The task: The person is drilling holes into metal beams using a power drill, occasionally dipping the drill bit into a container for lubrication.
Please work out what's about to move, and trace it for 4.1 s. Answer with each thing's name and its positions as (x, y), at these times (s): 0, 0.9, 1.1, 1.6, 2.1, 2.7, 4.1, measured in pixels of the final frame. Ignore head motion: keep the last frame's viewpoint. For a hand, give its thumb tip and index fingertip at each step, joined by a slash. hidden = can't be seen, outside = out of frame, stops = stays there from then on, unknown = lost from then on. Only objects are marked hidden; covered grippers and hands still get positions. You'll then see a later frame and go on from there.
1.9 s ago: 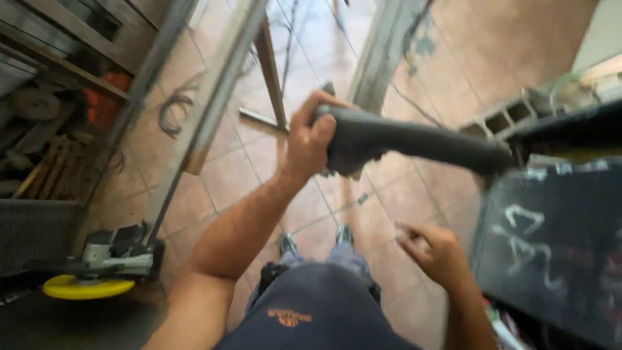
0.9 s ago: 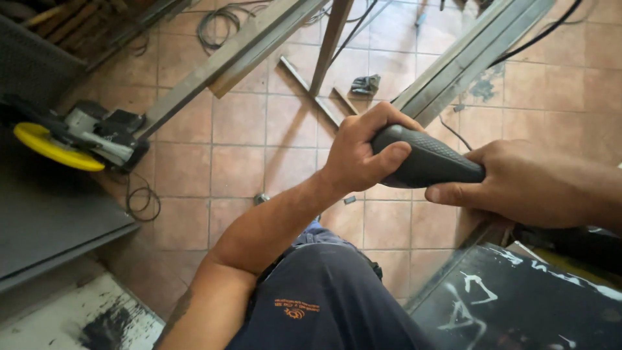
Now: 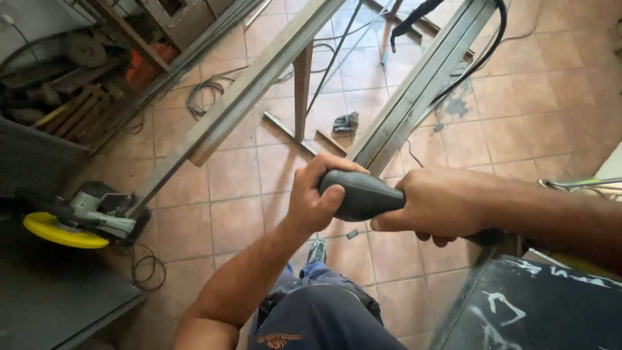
dark grey corded power drill: (362, 196) (367, 193) (365, 190) (362, 192) (360, 190) (361, 189) (471, 194)
left hand: (342, 188)/(354, 169) (345, 184)/(357, 167) (343, 183)/(354, 165) (341, 185)/(351, 166) (337, 185)/(348, 165) (339, 184)/(349, 164) (458, 190)/(464, 157)
right hand: (375, 225)/(412, 234) (371, 217)/(417, 231) (369, 216)/(420, 233) (366, 217)/(421, 232) (366, 216)/(422, 233) (368, 216)/(417, 229) (478, 231)/(473, 217)

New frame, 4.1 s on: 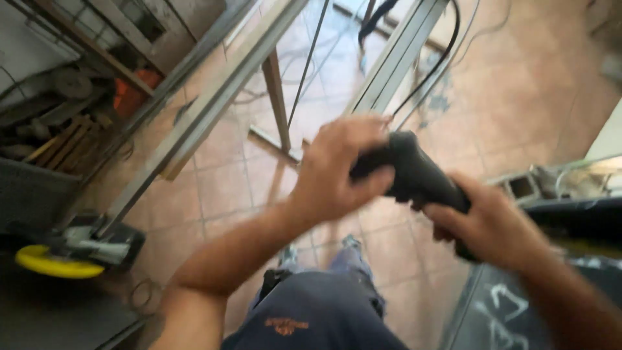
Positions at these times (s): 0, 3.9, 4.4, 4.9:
dark grey corded power drill: (410, 175) outside outside (548, 118)
small paint can with wire handle: hidden outside outside (570, 76)
left hand: (389, 170)/(385, 136) outside outside (524, 34)/(521, 30)
right hand: (428, 212)/(424, 200) outside outside unknown

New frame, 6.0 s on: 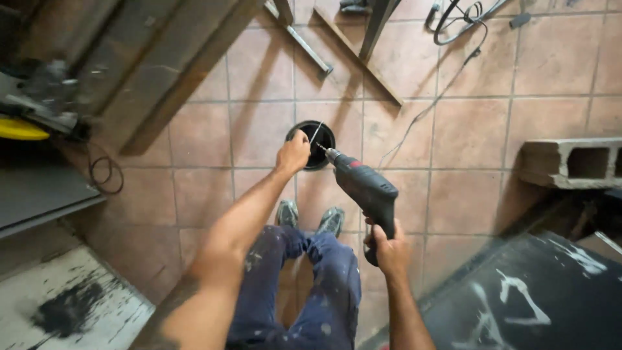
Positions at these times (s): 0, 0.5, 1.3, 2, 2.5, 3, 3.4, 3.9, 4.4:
dark grey corded power drill: (365, 188) (350, 166) (489, 299) hidden hidden hidden hidden hidden hidden
left hand: (304, 143)/(306, 142) (312, 146)/(316, 141) outside unknown
right hand: (377, 224)/(378, 224) (355, 190)/(354, 189) outside/(498, 349) unknown

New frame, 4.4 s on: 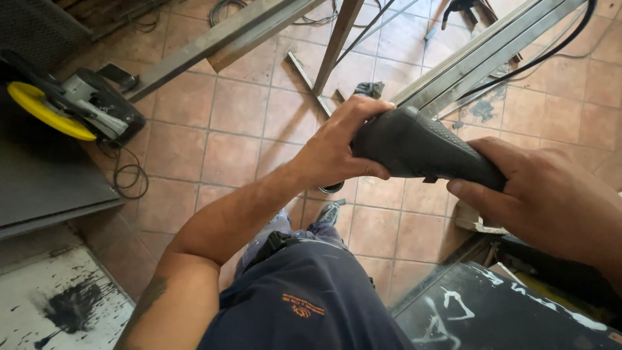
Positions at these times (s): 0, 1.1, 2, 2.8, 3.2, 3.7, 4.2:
dark grey corded power drill: (410, 144) (411, 122) (397, 116) (397, 118) (398, 120) (404, 121) (406, 123)
left hand: (387, 179)/(392, 108) (403, 110)/(404, 98) (386, 104)/(391, 92) (386, 104)/(391, 94) (388, 101)/(392, 92) (396, 104)/(398, 95) (399, 103)/(400, 97)
right hand: (457, 188)/(471, 180) (431, 143)/(418, 108) (416, 133)/(404, 100) (414, 135)/(403, 102) (415, 133)/(408, 100) (423, 136)/(411, 100) (424, 136)/(413, 98)

